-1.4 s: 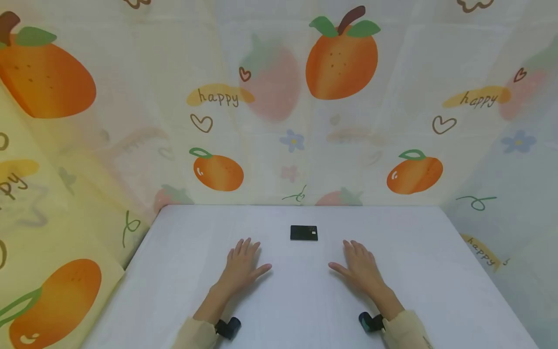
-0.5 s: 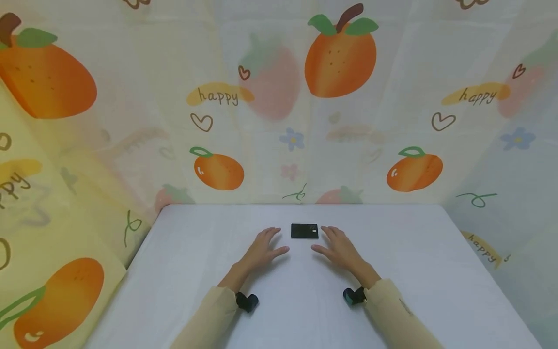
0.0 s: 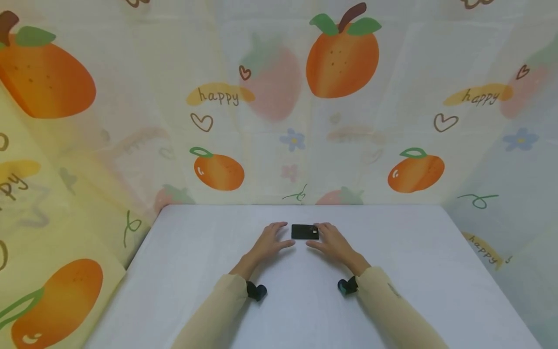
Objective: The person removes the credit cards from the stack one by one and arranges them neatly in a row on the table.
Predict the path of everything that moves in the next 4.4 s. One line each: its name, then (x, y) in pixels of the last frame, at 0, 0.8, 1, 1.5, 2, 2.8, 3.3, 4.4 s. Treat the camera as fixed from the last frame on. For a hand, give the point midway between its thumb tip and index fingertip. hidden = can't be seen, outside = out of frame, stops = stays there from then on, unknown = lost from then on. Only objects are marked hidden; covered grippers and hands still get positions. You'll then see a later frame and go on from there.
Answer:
black credit card: (305, 232) (305, 231) (304, 231) (304, 231) (304, 231) (297, 241) (277, 257) (234, 276)
left hand: (286, 232) (291, 231) (291, 231) (292, 231) (291, 231) (283, 242) (264, 258) (219, 276)
right hand: (306, 233) (305, 232) (305, 232) (306, 232) (306, 232) (298, 242) (281, 257) (238, 274)

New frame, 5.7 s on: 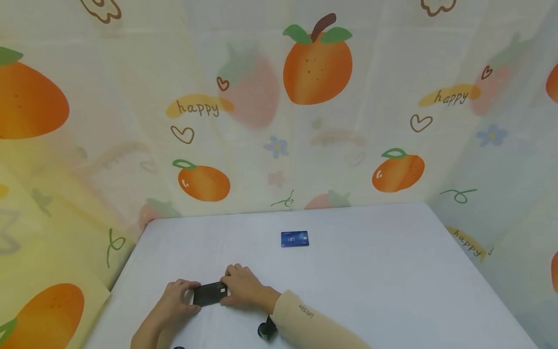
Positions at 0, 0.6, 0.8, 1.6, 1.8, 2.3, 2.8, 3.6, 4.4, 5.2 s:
black credit card: (210, 294) (207, 296) (209, 296) (199, 299) stops
left hand: (197, 296) (196, 295) (197, 294) (231, 268) (242, 263) (265, 247) (276, 240) (281, 238) stops
right hand: (217, 292) (216, 291) (217, 289) (258, 265) (269, 258) (289, 244) (296, 238) stops

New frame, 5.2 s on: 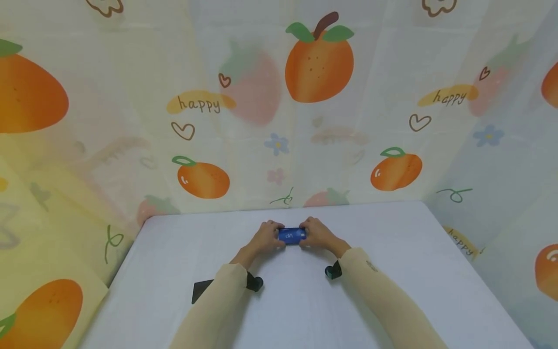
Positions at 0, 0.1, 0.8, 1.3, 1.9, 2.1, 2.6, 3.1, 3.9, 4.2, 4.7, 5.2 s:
blue credit card: (292, 236) (291, 235) (287, 241) (284, 247) (278, 256) (276, 257) (269, 265) (259, 272) (245, 282) (242, 283) (239, 288) (238, 288)
left hand: (280, 235) (279, 235) (275, 240) (273, 248) (265, 257) (263, 259) (256, 266) (246, 275) (232, 285) (230, 285) (227, 289) (226, 289)
right hand: (294, 236) (294, 235) (290, 241) (287, 247) (281, 254) (279, 256) (272, 263) (262, 271) (248, 280) (245, 281) (242, 286) (241, 287)

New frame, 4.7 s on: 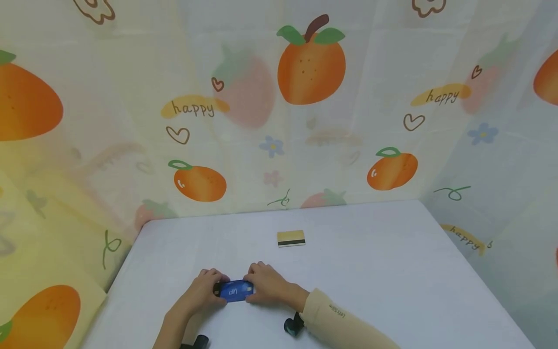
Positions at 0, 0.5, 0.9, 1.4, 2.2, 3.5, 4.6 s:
left hand: (224, 291) (224, 292) (224, 292) (224, 292) (229, 277) (256, 247) (274, 238)
right hand: (240, 288) (239, 290) (239, 289) (239, 289) (241, 281) (278, 246) (292, 238)

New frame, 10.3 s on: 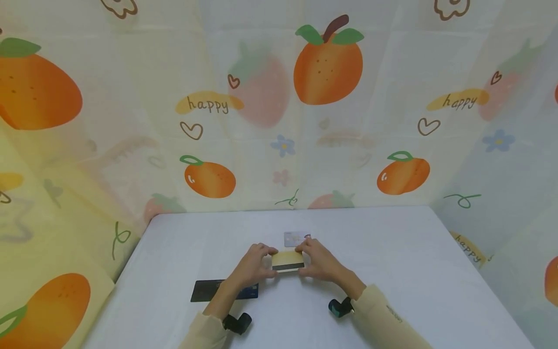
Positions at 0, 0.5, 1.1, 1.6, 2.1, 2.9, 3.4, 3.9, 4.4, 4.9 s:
gold card with black stripe: (288, 261) (286, 269) (279, 282) (276, 285) stops
left hand: (273, 262) (271, 270) (265, 282) (262, 286) (261, 286) (259, 286) (259, 286) (260, 278) (269, 259) (277, 247)
right hand: (291, 260) (290, 269) (284, 280) (280, 283) (279, 284) (277, 286) (277, 286) (285, 274) (300, 256) (305, 244)

